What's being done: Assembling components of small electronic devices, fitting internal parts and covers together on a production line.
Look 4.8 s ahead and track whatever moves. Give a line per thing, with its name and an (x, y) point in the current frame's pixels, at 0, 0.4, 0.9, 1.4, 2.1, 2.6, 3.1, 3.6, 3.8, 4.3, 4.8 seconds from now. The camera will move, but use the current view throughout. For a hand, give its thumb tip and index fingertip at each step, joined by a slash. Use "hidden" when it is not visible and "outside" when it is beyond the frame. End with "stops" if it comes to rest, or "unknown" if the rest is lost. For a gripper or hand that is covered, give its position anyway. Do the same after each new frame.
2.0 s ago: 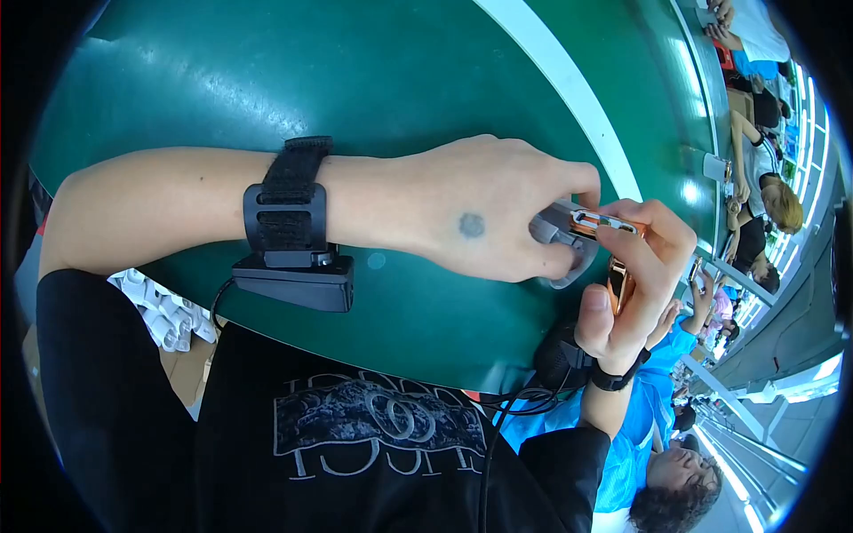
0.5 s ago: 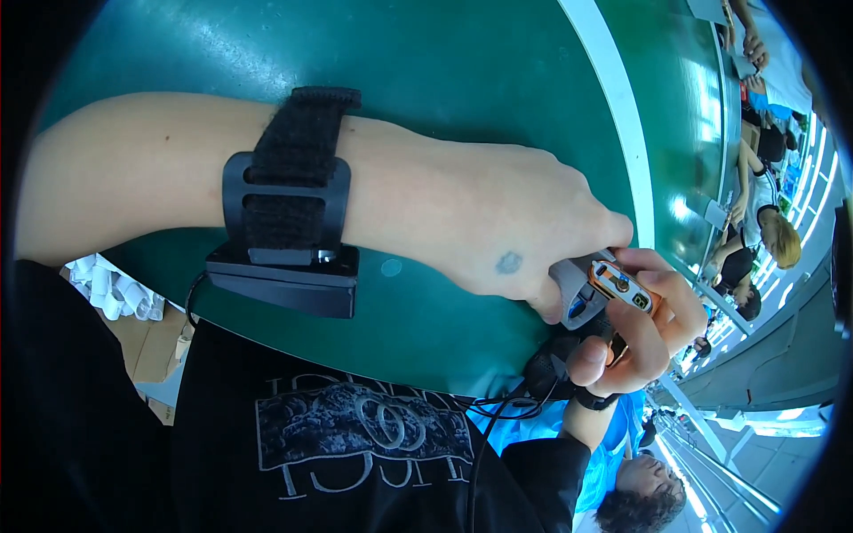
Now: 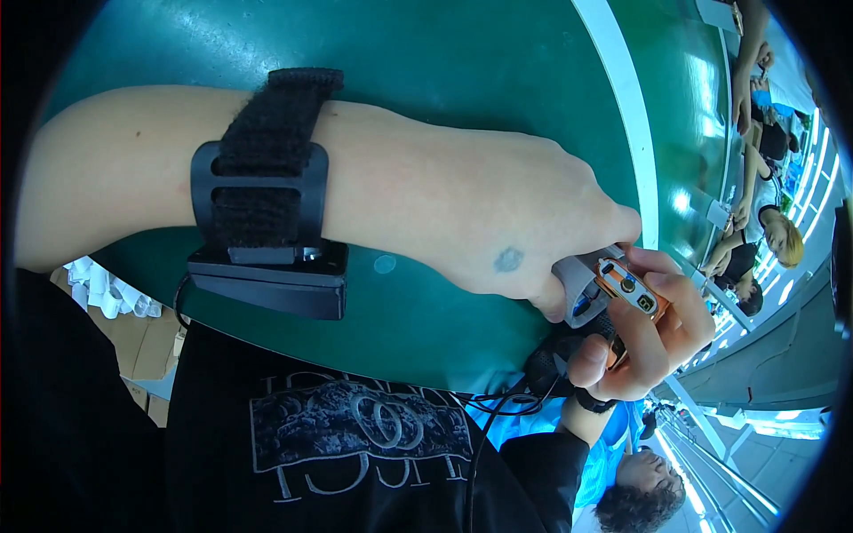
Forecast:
white device with wired gold cover: (602, 293) (604, 277) (588, 247) (665, 139) (690, 172) stops
white device with wired gold cover: hidden hidden hidden hidden hidden hidden hidden hidden hidden (545, 76) (559, 141)
left hand: (535, 294)/(560, 253) (556, 281)/(548, 241) (569, 291)/(562, 230) (603, 14)/outside unknown
right hand: (579, 346)/(597, 310) (559, 327)/(599, 268) (531, 266)/(562, 230) (662, 143)/(698, 125) unknown

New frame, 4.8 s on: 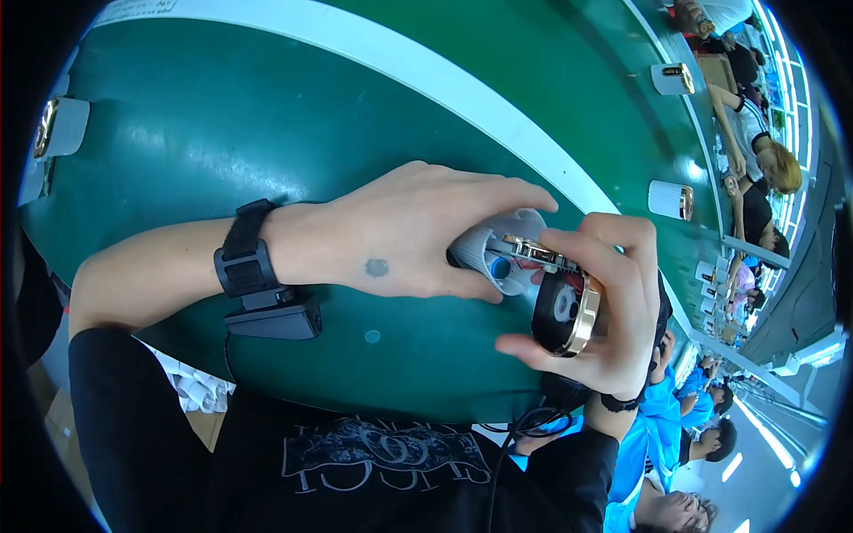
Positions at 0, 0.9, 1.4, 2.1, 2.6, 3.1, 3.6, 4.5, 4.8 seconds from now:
white device with wired gold cover: (522, 264) (543, 260) (546, 283) (529, 282) (504, 258) (513, 245) (512, 234) (497, 259) (498, 264)
left hand: (485, 285)/(546, 206) (532, 273)/(544, 257) (515, 305)/(555, 257) (506, 313)/(510, 265) (467, 305)/(476, 263) (486, 285)/(490, 230) (472, 267)/(518, 201) (463, 296)/(499, 217) (467, 291)/(517, 225)
right hand: (506, 318)/(547, 232) (536, 282)/(542, 234) (549, 330)/(582, 245) (496, 317)/(549, 242) (447, 300)/(491, 226) (463, 293)/(531, 209) (608, 177)/(588, 179) (521, 284)/(556, 249) (534, 341)/(563, 268)

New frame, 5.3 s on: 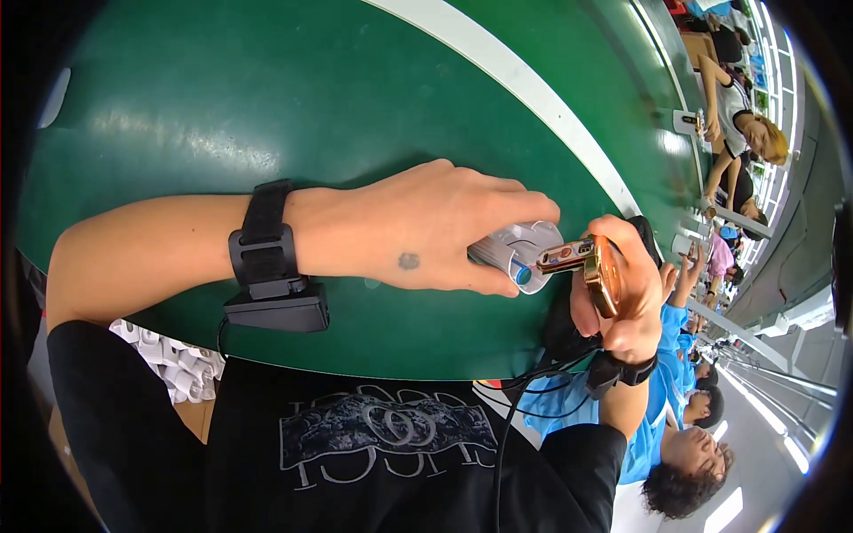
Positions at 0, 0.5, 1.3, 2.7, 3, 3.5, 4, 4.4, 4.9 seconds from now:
white device with wired gold cover: (540, 259) (534, 256) (541, 255) (540, 247) (531, 239) (519, 241) (536, 241) (533, 247) (543, 248)
left hand: (503, 287)/(549, 229) (505, 301)/(534, 246) (522, 278)/(524, 255) (517, 265)/(525, 224) (489, 250)/(519, 215) (487, 256)/(518, 232) (513, 234)/(505, 239) (518, 238)/(513, 245) (524, 237)/(522, 246)
right hand: (633, 327)/(583, 222) (628, 258)/(575, 188) (568, 319)/(574, 205) (528, 289)/(569, 216) (514, 281)/(556, 218) (502, 270)/(539, 210) (595, 226)/(570, 181) (607, 232)/(570, 180) (597, 252)/(593, 197)

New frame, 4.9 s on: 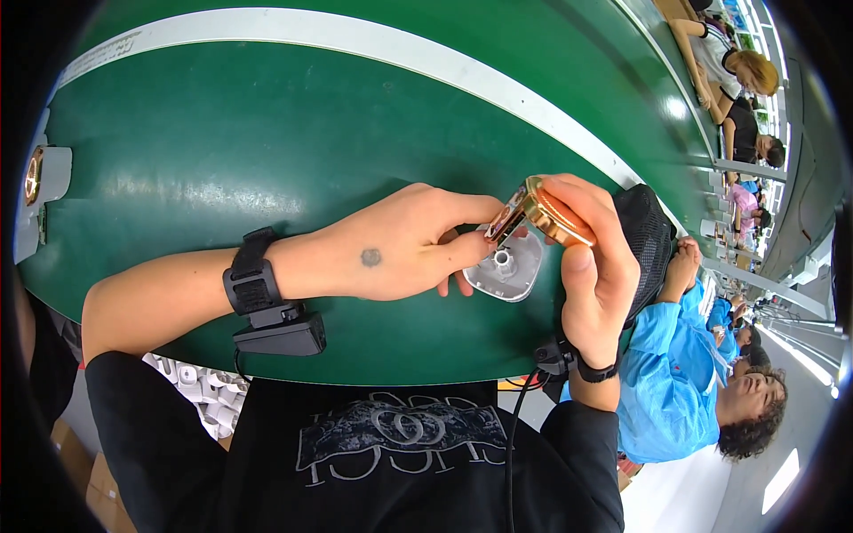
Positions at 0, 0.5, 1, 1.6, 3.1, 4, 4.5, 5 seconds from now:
white device with wired gold cover: (514, 248) (536, 265) (513, 263) (503, 248) (507, 252) (490, 256) (477, 249) (634, 165)
left hand: (495, 240)/(500, 248) (481, 299)/(484, 257) (475, 318)/(494, 244) (481, 292)/(497, 208) (472, 295)/(495, 224) (480, 300)/(475, 258) (418, 272)/(414, 183) (468, 55)/outside
right hand: (564, 242)/(555, 186) (521, 302)/(553, 236) (536, 283)/(588, 226) (504, 288)/(567, 200) (509, 297)/(563, 205) (470, 287)/(489, 223) (482, 263)/(497, 201) (571, 122)/(617, 61)

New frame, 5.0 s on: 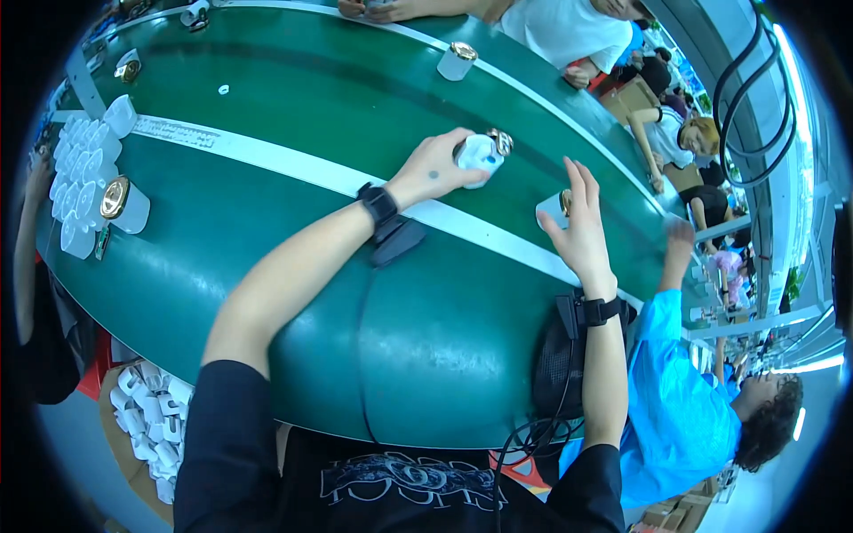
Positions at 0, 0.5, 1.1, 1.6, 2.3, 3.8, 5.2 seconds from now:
white device with wired gold cover: (480, 155) (465, 227) (470, 237) (476, 239) (465, 249) (475, 270) (484, 294)
left hand: (482, 171)/(471, 129) (458, 254)/(463, 207) (454, 270)/(467, 218) (449, 274)/(466, 220) (448, 276)/(473, 229) (474, 280)/(471, 277) (473, 316)/(486, 290)
right hand: (550, 211)/(573, 162) (481, 281)/(489, 213) (520, 239)/(509, 227) (502, 245)/(503, 225) (504, 216)/(511, 197) (479, 252)/(485, 233) (478, 298)/(490, 270)

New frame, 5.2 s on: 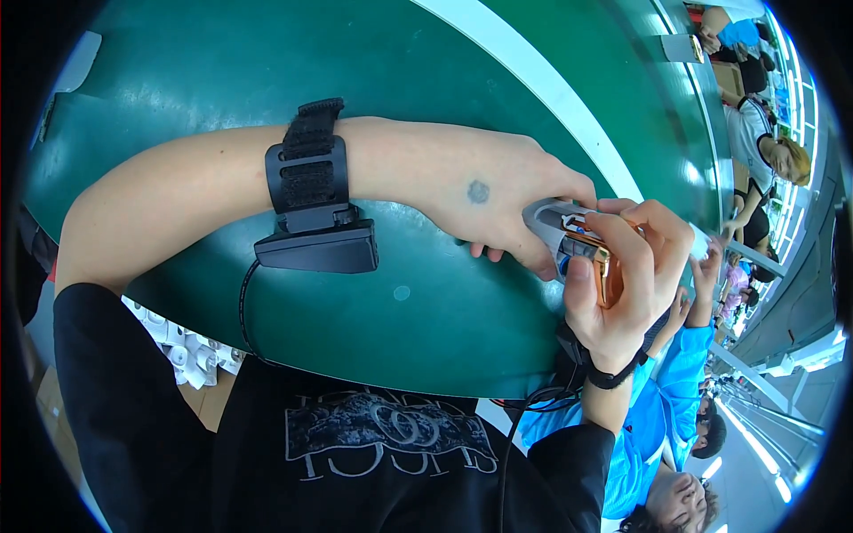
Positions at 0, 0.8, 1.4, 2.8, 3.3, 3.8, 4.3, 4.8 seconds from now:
white device with wired gold cover: (570, 244) (564, 245) (578, 207) (710, 196) stops
white device with wired gold cover: hidden hidden hidden hidden (602, 154) (563, 129) (548, 145) (565, 163)
left hand: (551, 276)/(567, 232) (550, 275)/(548, 234) (557, 204)/(569, 161) unknown
right hand: (568, 254)/(595, 220) (517, 271)/(559, 222) (534, 225)/(564, 173) (649, 131)/(693, 100) (530, 189)/(578, 88) (538, 192)/(549, 121) (511, 214)/(560, 129) (556, 183)/(557, 149)

